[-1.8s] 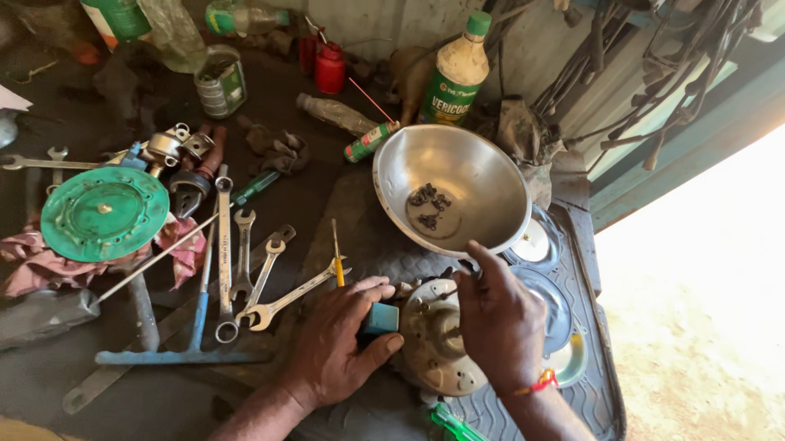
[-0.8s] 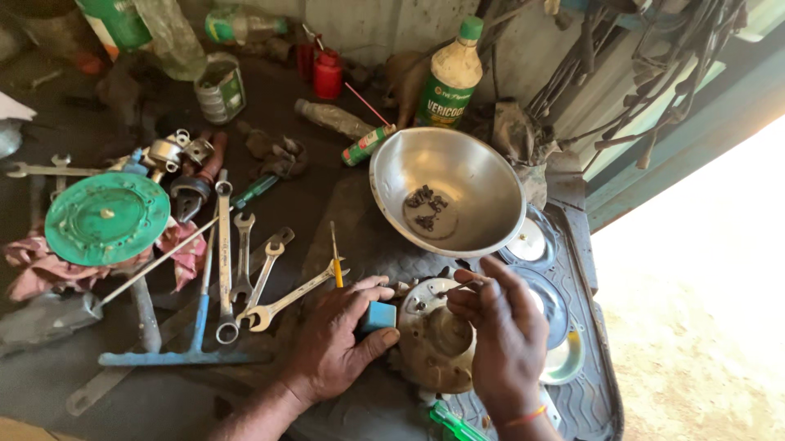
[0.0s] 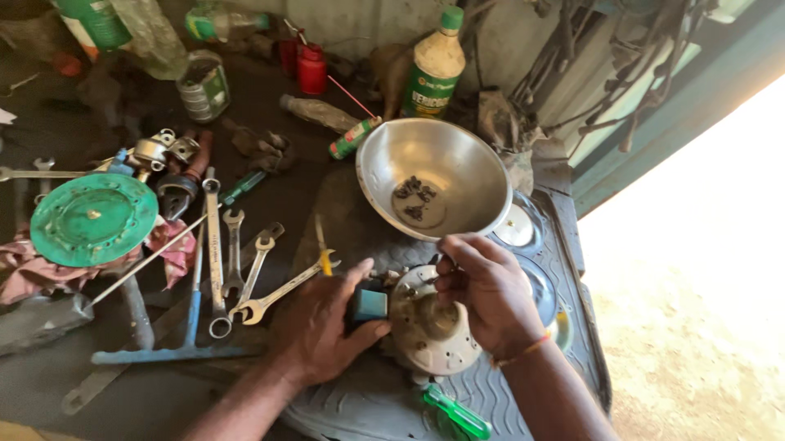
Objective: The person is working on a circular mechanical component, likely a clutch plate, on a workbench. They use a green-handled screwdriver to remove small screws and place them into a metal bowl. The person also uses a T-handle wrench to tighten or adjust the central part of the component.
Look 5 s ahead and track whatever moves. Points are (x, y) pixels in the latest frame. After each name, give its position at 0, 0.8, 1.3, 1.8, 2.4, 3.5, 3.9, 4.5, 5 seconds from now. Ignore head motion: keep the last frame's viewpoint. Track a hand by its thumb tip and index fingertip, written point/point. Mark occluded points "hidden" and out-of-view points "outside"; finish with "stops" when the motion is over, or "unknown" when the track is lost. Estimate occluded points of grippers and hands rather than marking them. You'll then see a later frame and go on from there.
steel Allen key: (439, 277) (441, 286) (439, 286) (439, 283) (452, 285) (460, 268) (476, 292) (497, 322) (511, 343)
thin yellow screwdriver: (325, 260) (293, 258) (297, 258) (316, 261) (316, 271) stops
small dark screw: (411, 293) (411, 293) (411, 293) (411, 293) (411, 293) hidden hidden hidden (441, 277)
left hand: (385, 328)/(364, 264) (345, 317)/(334, 276) (344, 318)/(333, 273) (339, 317)/(334, 270) (341, 309)/(337, 271) (444, 285)/(445, 274) (436, 282)/(442, 274) (446, 286)/(444, 276) (449, 285)/(441, 278)
right hand: (454, 247)/(446, 250) (453, 279)/(453, 266) (449, 280)/(448, 264) (449, 273)/(444, 265) (471, 277)/(466, 260) (471, 270)/(466, 257) (447, 268)/(449, 266) (468, 243)/(467, 231) (526, 371)/(528, 357)

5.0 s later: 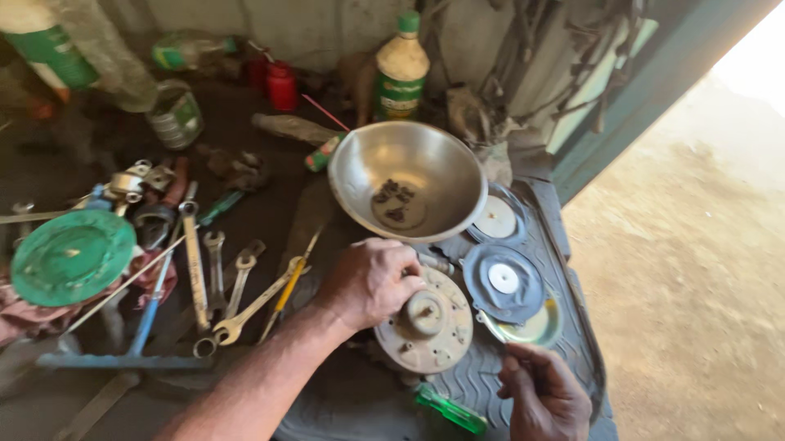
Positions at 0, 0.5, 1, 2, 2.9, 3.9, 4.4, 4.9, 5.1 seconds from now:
steel Allen key: (494, 331) (497, 343) (500, 354) (429, 349) (407, 352) (408, 353) (419, 351) stops
left hand: (422, 281)/(414, 275) (425, 283)/(424, 274) (429, 216)/(414, 215) (393, 375)/(347, 279) (385, 374)/(345, 281) (379, 364)/(351, 287) stops
right hand: (512, 357)/(512, 343) (500, 367)/(503, 354) (512, 371)/(517, 346) (462, 343)/(454, 319) (420, 329)/(413, 304) (424, 373)/(398, 368) (452, 329)/(441, 316) (418, 366)/(398, 356) (419, 375)/(408, 359)

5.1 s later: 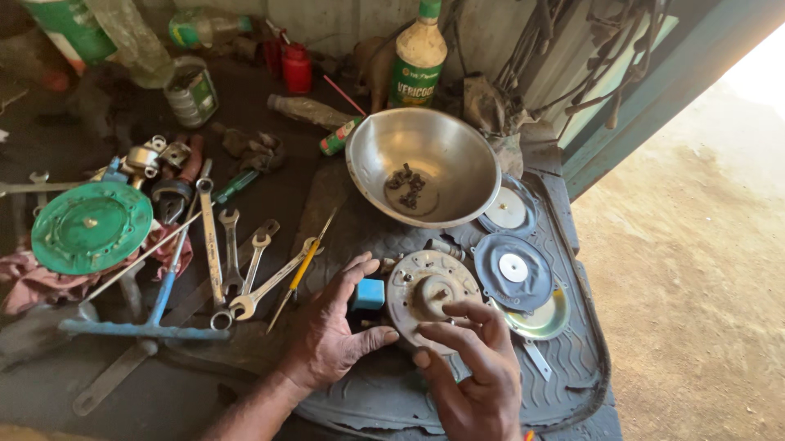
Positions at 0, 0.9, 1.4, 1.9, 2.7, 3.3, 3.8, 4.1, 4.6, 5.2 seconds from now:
steel Allen key: (442, 325) (448, 316) hidden hidden hidden hidden (450, 312) (472, 302) (532, 354) (525, 354)
left hand: (395, 336)/(369, 263) (399, 334)/(371, 259) (398, 332)/(370, 258) (421, 346)/(410, 312) (429, 337)/(421, 324) (420, 338)/(412, 321) (431, 325)/(428, 314) (436, 328)/(423, 323) (447, 334)/(424, 328) (448, 334)/(429, 323)
right hand: (436, 346)/(428, 330) (467, 312)/(456, 291) (433, 335)/(430, 323) (421, 320)/(414, 315) (418, 335)/(424, 336) (410, 322)/(418, 321) (433, 324)/(445, 302) (467, 309)/(490, 283) (514, 352)/(529, 336) (506, 352)/(516, 338)

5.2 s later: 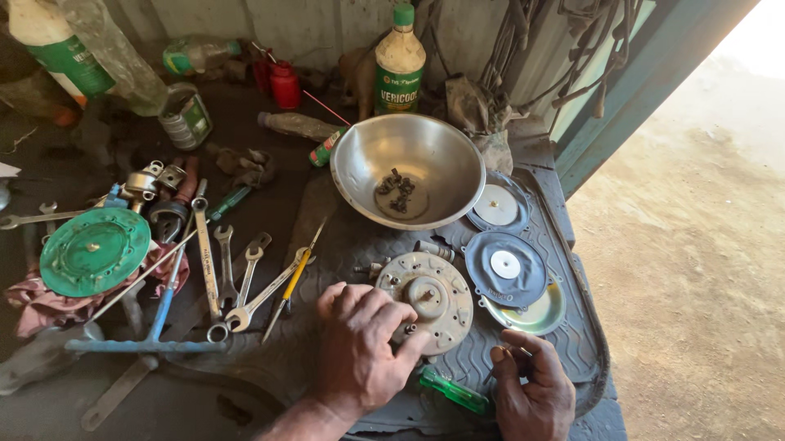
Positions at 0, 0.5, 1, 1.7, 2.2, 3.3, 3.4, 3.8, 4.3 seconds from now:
round metal housing with blue connector: (423, 303) (423, 303) (423, 303) (423, 305) (417, 291) (449, 306) (450, 309) (446, 308) (440, 308)
steel Allen key: (516, 350) (515, 351) (510, 346) (472, 353) stops
green-handled screwdriver: (454, 391) (454, 391) (454, 391) (454, 391) (438, 376) hidden hidden hidden hidden
left hand: (428, 336)/(409, 326) (432, 323)/(407, 314) (418, 199)/(386, 201) (445, 373)/(454, 246) (440, 331)/(436, 232) (470, 334)/(467, 257) (468, 339)/(465, 256) (461, 361)/(457, 258) (464, 363)/(459, 256)
right hand: (498, 350)/(508, 335) (496, 350)/(506, 337) (492, 348)/(504, 334) (463, 353)/(482, 316) (455, 366)/(471, 303) (202, 312)/(214, 303) (185, 327)/(200, 307) (212, 293)/(238, 262) (162, 367)/(157, 312)

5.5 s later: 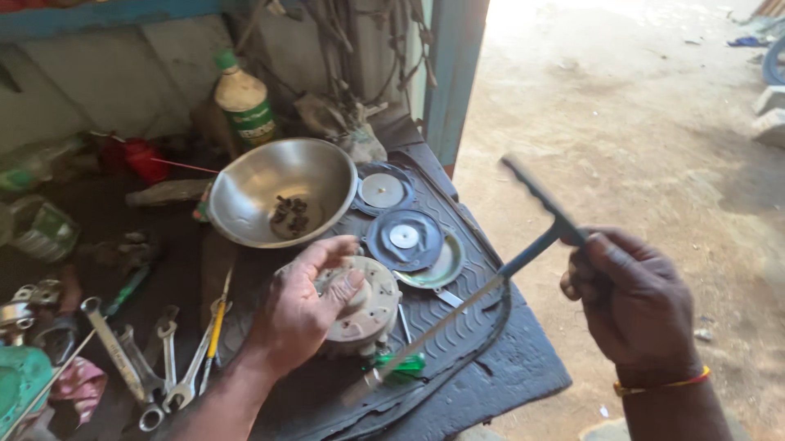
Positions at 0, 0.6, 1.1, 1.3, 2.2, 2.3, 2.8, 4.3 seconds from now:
round metal housing with blue connector: (352, 303) (366, 301) (366, 298) (340, 294) (310, 286) (314, 286) (315, 290) (311, 362)
blue T-handle wrench: (521, 260) (507, 296) (500, 315) (494, 329) (516, 278) (402, 295) (521, 262) (445, 272)
left hand: (375, 285)/(367, 244) (537, 318)/(515, 290) (385, 330)/(345, 239) (353, 318)/(307, 240) (321, 310)/(290, 239) (322, 307)/(292, 238) (323, 312)/(296, 246) (338, 417)/(329, 310)
right hand: (594, 238)/(570, 233) (488, 396)/(472, 366) (508, 409)/(490, 389) (503, 413)/(493, 381) (465, 376)/(464, 348) (443, 381)/(436, 352) (463, 361)/(461, 339) (479, 340)/(471, 312)

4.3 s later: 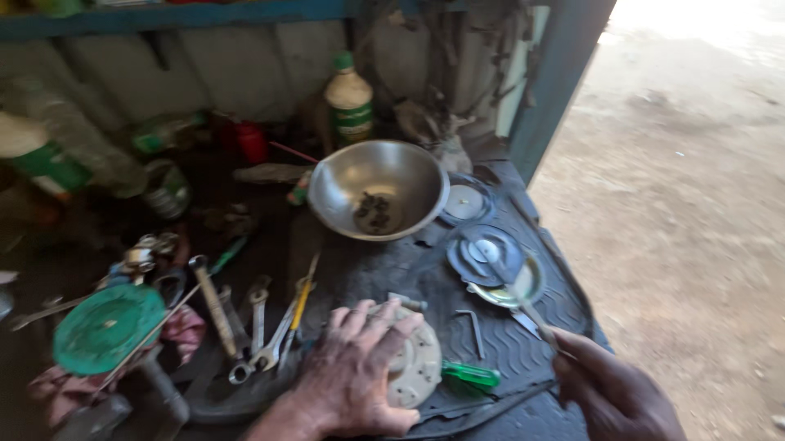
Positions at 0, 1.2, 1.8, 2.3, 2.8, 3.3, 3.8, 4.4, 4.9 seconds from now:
round metal housing with blue connector: (391, 358) (399, 357) (408, 332) stops
steel Allen key: (475, 331) (475, 331) (477, 321) (426, 303) (360, 279) (374, 296) (381, 293) hidden hidden
blue T-handle wrench: (515, 294) (239, 311) stops
left hand: (409, 417)/(412, 311) (398, 430)/(383, 293) (351, 374)/(322, 286) (365, 318)/(371, 305) (369, 282)/(367, 277) (378, 283)/(372, 279) (380, 292)/(382, 284) (371, 300)/(371, 307) (378, 308)/(371, 314)
right hand: (554, 369)/(547, 339) (476, 335)/(490, 332) (472, 333)/(489, 336) (431, 330)/(440, 321) (480, 322)/(484, 311) (484, 352)/(489, 335) (478, 351)/(484, 334) stops

